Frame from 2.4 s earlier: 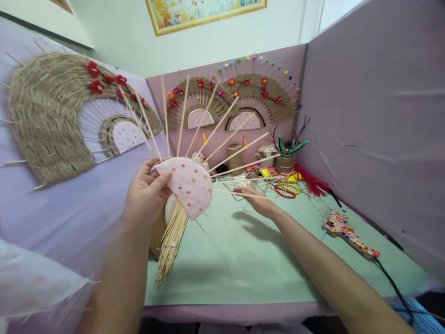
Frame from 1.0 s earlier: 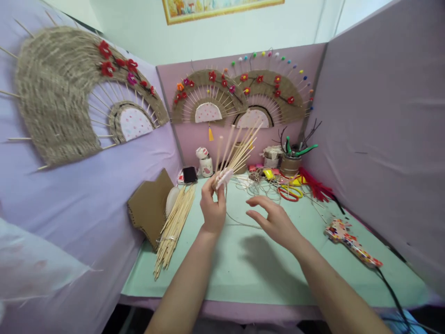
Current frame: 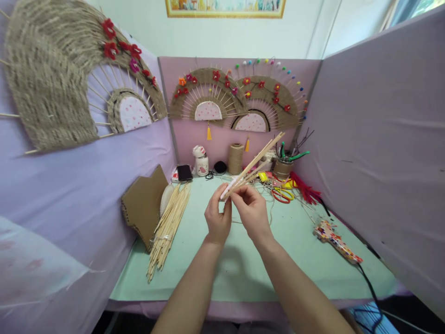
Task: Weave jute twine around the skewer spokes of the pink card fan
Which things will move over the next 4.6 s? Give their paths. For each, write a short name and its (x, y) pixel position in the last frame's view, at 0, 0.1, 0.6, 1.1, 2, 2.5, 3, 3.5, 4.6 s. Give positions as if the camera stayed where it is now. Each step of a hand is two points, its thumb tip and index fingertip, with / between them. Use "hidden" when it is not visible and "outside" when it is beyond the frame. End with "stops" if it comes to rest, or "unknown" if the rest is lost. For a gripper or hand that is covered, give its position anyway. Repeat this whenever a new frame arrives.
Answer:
pink card fan with skewer spokes: (236, 182) (237, 182) (236, 182) (228, 182) (212, 179) (232, 187) (239, 191) stops
floral patterned hot glue gun: (337, 241) (337, 241) (337, 241) (337, 241) (376, 226) (279, 212) (255, 216) (250, 223) (250, 227)
strand of jute twine: (236, 219) (237, 219) (269, 224) (235, 218) (245, 223) stops
left hand: (229, 199)/(225, 186) (229, 199)/(226, 187) (228, 197)/(223, 188) (223, 194)/(217, 188) (213, 187)/(201, 184) (232, 196)/(227, 189) (235, 203)/(233, 193) (237, 205)/(235, 196) (239, 204)/(236, 197)
right hand: (231, 193)/(233, 195) (231, 193)/(234, 195) (236, 193)/(238, 193) (253, 210)/(249, 209) (366, 232)/(355, 228) (273, 224)/(268, 229) (251, 227)/(255, 237) (249, 234)/(250, 244) (247, 235)/(247, 241)

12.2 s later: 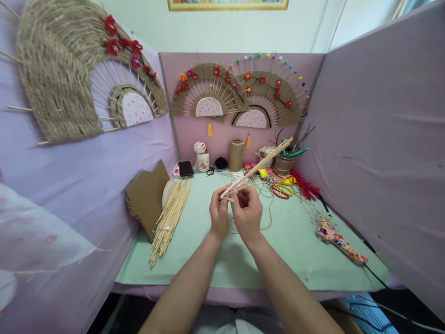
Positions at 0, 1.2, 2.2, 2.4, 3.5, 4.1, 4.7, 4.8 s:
pink card fan with skewer spokes: (238, 183) (242, 186) (237, 187) (235, 187) (223, 176) (225, 179) (228, 180) (229, 180)
strand of jute twine: (268, 223) (240, 223) (246, 220) (247, 218) (262, 212) (264, 204) (264, 211) (264, 211)
left hand: (226, 196)/(228, 189) (236, 199)/(232, 190) (227, 195)/(229, 190) (224, 194)/(228, 189) (212, 189)/(219, 185) (212, 191)/(219, 186) (217, 191)/(222, 187) (217, 191)/(223, 187)
right hand: (232, 192)/(235, 192) (244, 187)/(244, 191) (249, 183)/(254, 185) (247, 180)/(251, 181) (219, 194)/(212, 183) (235, 191)/(234, 179) (223, 200)/(214, 189) (224, 199)/(218, 188)

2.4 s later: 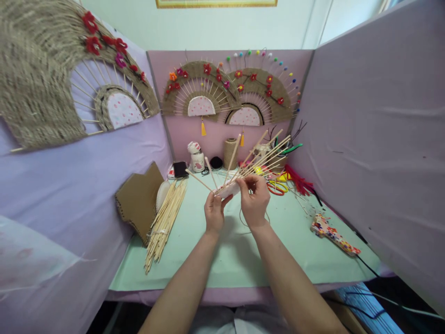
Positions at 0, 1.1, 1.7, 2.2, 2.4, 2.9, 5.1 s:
pink card fan with skewer spokes: (229, 186) (216, 177) (218, 179) (221, 180) (222, 180) (223, 180) (230, 181)
strand of jute twine: (241, 218) (260, 210) (262, 202) (261, 209) stops
left hand: (218, 194)/(222, 189) (205, 190)/(213, 186) (206, 192)/(213, 186) (211, 192)/(216, 187) (211, 192)/(217, 187) (213, 191)/(219, 187) (220, 196)/(223, 190)
right hand: (240, 179)/(244, 181) (213, 195)/(205, 184) (228, 191)/(226, 179) (216, 201)/(206, 190) (217, 199)/(211, 189) (217, 199)/(210, 191) (224, 202)/(216, 192)

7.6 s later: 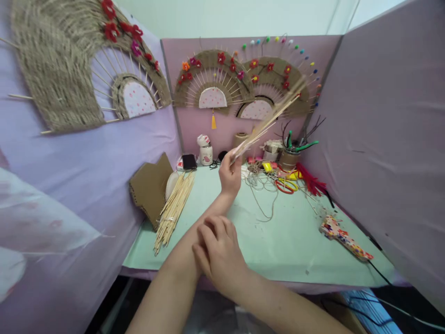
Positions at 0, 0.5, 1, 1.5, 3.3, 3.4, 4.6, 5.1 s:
pink card fan with skewer spokes: (251, 162) (258, 155) (254, 156) (248, 148) (235, 177) (232, 176) (241, 178) (241, 178)
strand of jute twine: (262, 209) (262, 209) (262, 209) (262, 209) (264, 218) (263, 218) (267, 217) (267, 217)
right hand: (198, 248)/(195, 236) (217, 213)/(216, 209) (207, 211)/(211, 209) (196, 220)/(201, 218) (231, 199)/(228, 188) (232, 198)/(230, 186) (235, 199)/(230, 186) (232, 200)/(227, 187)

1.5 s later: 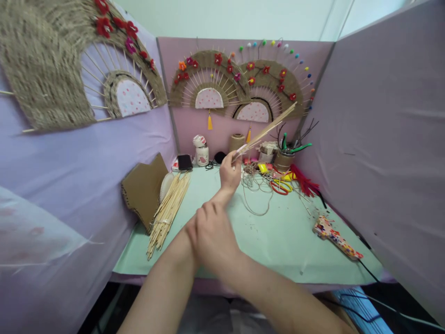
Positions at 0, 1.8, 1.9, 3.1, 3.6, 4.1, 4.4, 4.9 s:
pink card fan with skewer spokes: (245, 148) (231, 178) (229, 177) (237, 179) (238, 178) (238, 173) (247, 174) (250, 172)
strand of jute twine: (257, 212) (260, 218) (259, 218) (263, 218) (263, 217) (263, 214) (267, 210) (273, 205)
left hand: (240, 156)/(238, 152) (218, 180)/(229, 178) (229, 182)/(232, 179) (234, 186)/(231, 181) unknown
right hand: (192, 222)/(197, 220) (227, 200)/(224, 189) (229, 199)/(226, 187) (231, 200)/(227, 187) (228, 201)/(223, 188) (233, 193)/(236, 186) (244, 188)/(245, 184) (246, 189)/(246, 183)

